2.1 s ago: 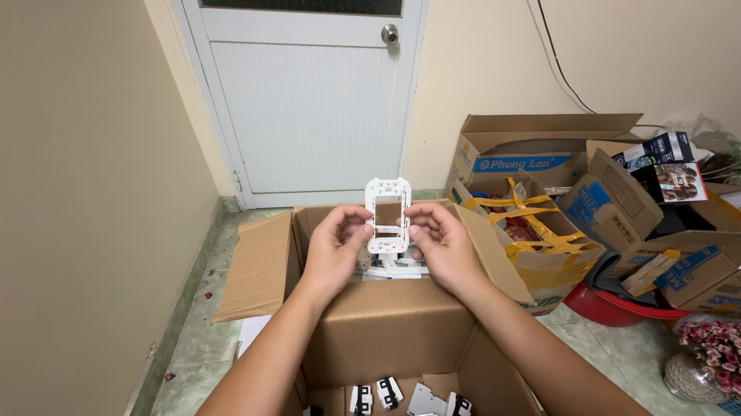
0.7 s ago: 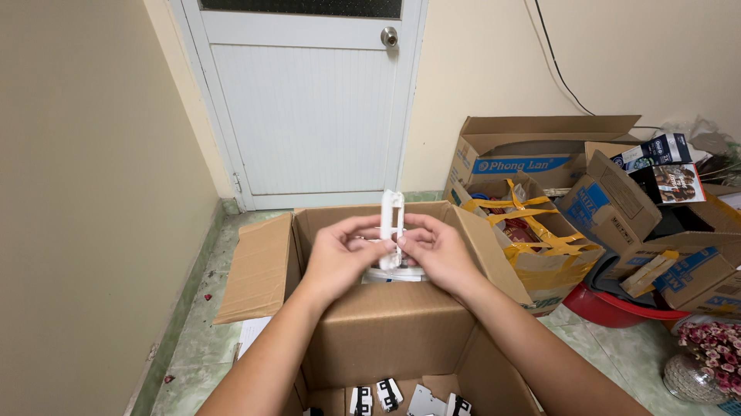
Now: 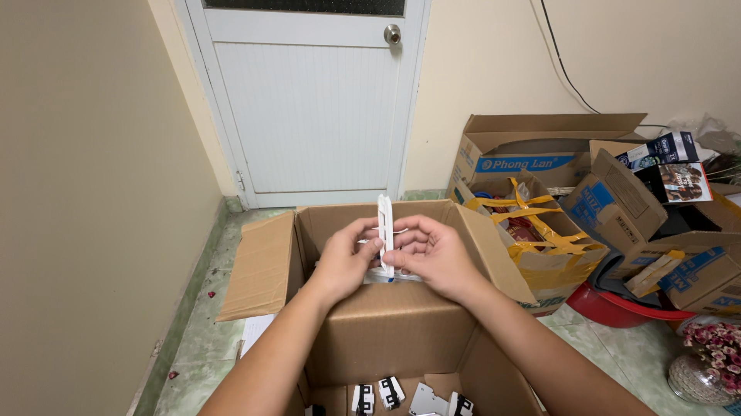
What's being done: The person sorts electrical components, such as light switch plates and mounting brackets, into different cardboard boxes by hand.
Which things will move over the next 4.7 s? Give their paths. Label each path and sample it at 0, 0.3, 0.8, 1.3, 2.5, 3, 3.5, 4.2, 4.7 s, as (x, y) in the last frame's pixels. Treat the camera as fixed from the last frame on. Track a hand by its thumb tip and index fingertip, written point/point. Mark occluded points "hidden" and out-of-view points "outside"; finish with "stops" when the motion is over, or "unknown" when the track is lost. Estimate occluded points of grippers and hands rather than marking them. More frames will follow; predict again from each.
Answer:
white plastic switch mounting frame: (386, 233) (387, 220) (392, 224) (393, 218) (388, 224) (405, 234) (386, 228) (376, 243) (376, 243)
left hand: (380, 240)/(384, 221) (374, 232)/(370, 216) (375, 226)/(376, 217) (376, 229)/(376, 212) (368, 220)/(374, 215) (404, 263)/(399, 228) (378, 236)/(373, 215) (344, 209)/(339, 217) (358, 226)/(353, 222)
right hand: (383, 259)/(391, 227) (399, 234)/(405, 217) (408, 226)/(407, 211) (403, 231)/(409, 212) (415, 228)/(404, 214) (397, 252)/(398, 230) (388, 255)/(396, 222) (393, 246)/(386, 237) (407, 384)/(404, 394)

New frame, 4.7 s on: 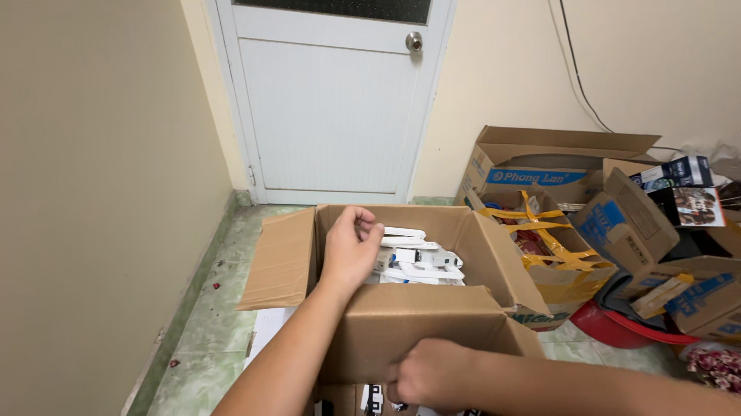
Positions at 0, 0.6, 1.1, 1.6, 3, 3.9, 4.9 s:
small black and white switch module: hidden hidden (359, 336) (406, 233) (408, 234) (407, 235) (404, 240)
left hand: (378, 227)/(373, 223) (379, 228)/(377, 227) (381, 227)/(377, 226) (393, 222)/(399, 233) (407, 249)/(397, 224) (406, 251)/(396, 222) (408, 251)/(397, 229)
right hand: (416, 388)/(412, 397) (388, 402)/(399, 400) (362, 354)/(349, 318) (402, 245)/(405, 230) (409, 237)/(407, 226) (408, 237)/(405, 230) (403, 263)/(406, 226)

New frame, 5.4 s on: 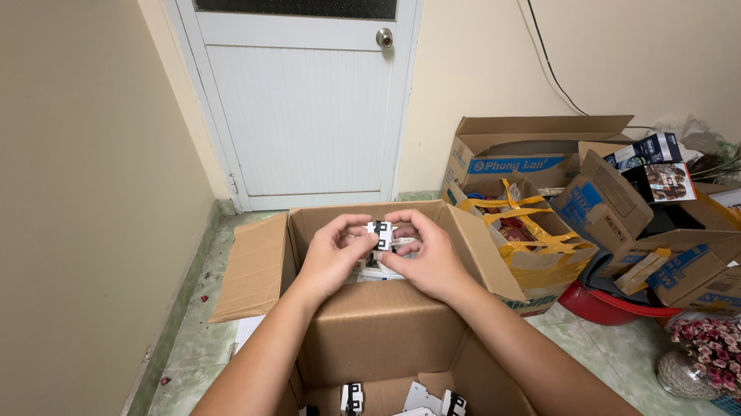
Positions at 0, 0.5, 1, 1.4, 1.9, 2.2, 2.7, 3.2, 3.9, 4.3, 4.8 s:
small black and white switch module: (380, 236) (381, 237) (384, 238) (383, 235) (377, 243) (382, 236) (377, 243) (385, 236) (373, 261) stops
small black and white switch module: (352, 399) (352, 399) (352, 399) (352, 399) (352, 399) (352, 399) (352, 399) (352, 399) (352, 399) (357, 341) (364, 268)
left hand: (376, 239)/(370, 222) (382, 247)/(370, 223) (382, 248)/(374, 228) (375, 245)/(374, 228) (373, 231)/(377, 235) (382, 244)/(379, 235) (373, 232)/(375, 239) (372, 226)/(363, 224) (359, 228)/(357, 229) stops
right hand: (383, 259)/(388, 221) (381, 259)/(384, 221) (383, 262)/(385, 221) (383, 259)/(388, 224) (378, 266)/(382, 229) (384, 259)/(389, 223) (381, 265)/(385, 228) (386, 258)/(392, 222) (344, 381)/(368, 378) (351, 413)/(332, 411) (359, 301)/(356, 258)

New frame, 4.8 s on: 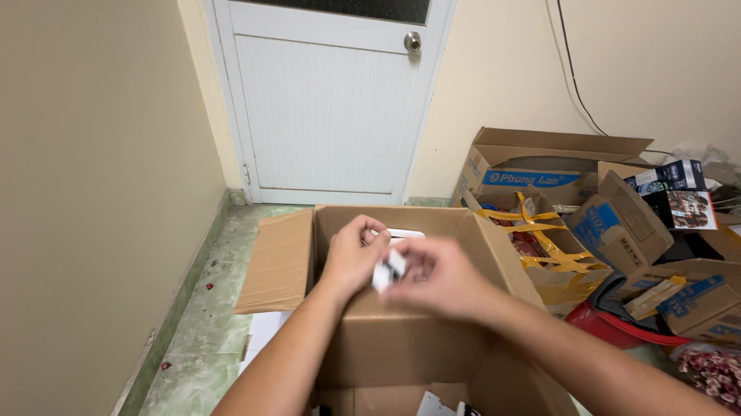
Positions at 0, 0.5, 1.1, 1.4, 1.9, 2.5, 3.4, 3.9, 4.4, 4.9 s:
small black and white switch module: (389, 270) (400, 234) (403, 238) (405, 239) (405, 236) (406, 238) (404, 235) (405, 241) stops
left hand: (382, 234)/(382, 232) (388, 224)/(398, 222) (406, 235)/(402, 234) (409, 252)/(399, 227) (406, 244)/(397, 228) (403, 245)/(396, 225) (400, 231)/(395, 223) (406, 250)/(394, 225) (403, 247)/(396, 230) (407, 255)/(393, 228)
right hand: (382, 303)/(381, 260) (400, 248)/(405, 222) (395, 263)/(406, 222) (413, 234)/(403, 232) (402, 257)/(409, 222) (404, 249)/(407, 227) (402, 252)/(408, 226) (398, 263)/(408, 222) (400, 265)/(407, 224) (400, 266)/(406, 229)

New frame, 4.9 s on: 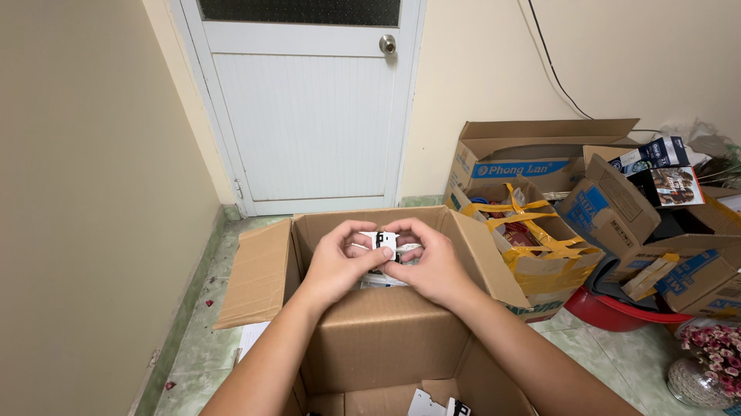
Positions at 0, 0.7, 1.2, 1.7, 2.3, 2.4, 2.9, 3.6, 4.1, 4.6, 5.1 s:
light grey circuit breaker: (426, 406) (426, 406) (426, 406) (426, 406) (426, 406) (426, 406) (426, 406) (426, 406) (419, 369) (412, 334) (405, 300)
left hand: (388, 255)/(374, 230) (389, 257)/(377, 235) (378, 251)/(373, 230) (378, 241)/(382, 238) (385, 257)/(382, 243) (384, 257)/(382, 241) (384, 248)/(381, 243) (365, 241)/(363, 239) (365, 247)/(367, 246) (368, 248)/(372, 249) (380, 248)/(380, 245)
right hand: (381, 266)/(385, 229) (385, 265)/(386, 229) (386, 266)/(388, 229) (385, 270)/(386, 232) (390, 267)/(390, 231) (389, 268)/(390, 231) (383, 270)/(386, 232) (402, 250)/(402, 217) (398, 411)/(394, 407) (435, 410)/(441, 408) (411, 286)/(399, 273)

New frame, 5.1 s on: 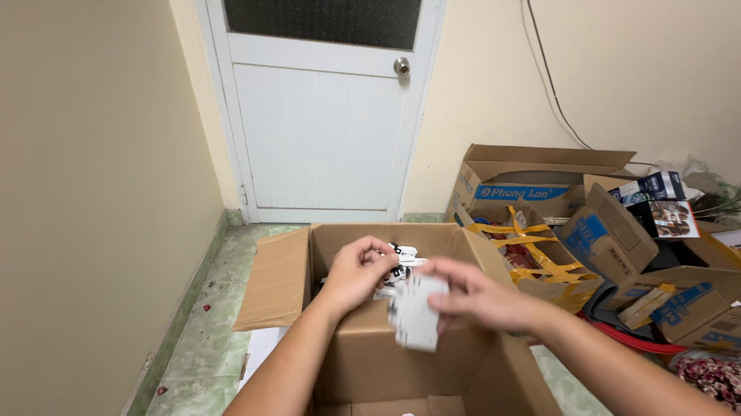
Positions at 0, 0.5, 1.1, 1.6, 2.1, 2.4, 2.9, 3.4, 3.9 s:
light grey circuit breaker: (418, 311) (401, 248) (405, 247) (399, 254) (403, 254) (397, 258) stops
left hand: (393, 259)/(393, 257) (405, 280)/(392, 237) (398, 273)/(395, 243) (405, 269)/(385, 236) (404, 274)/(393, 233) (404, 260)/(391, 245) (400, 270)/(394, 234) (405, 252)/(394, 249) (403, 273)/(394, 242)
right hand: (426, 298)/(413, 285) (412, 239)/(406, 214) (398, 270)/(412, 226) (411, 260)/(406, 224) (394, 285)/(405, 230) (390, 301)/(400, 228) (391, 288)/(396, 242) (390, 298)/(400, 237) (387, 289)/(392, 250)

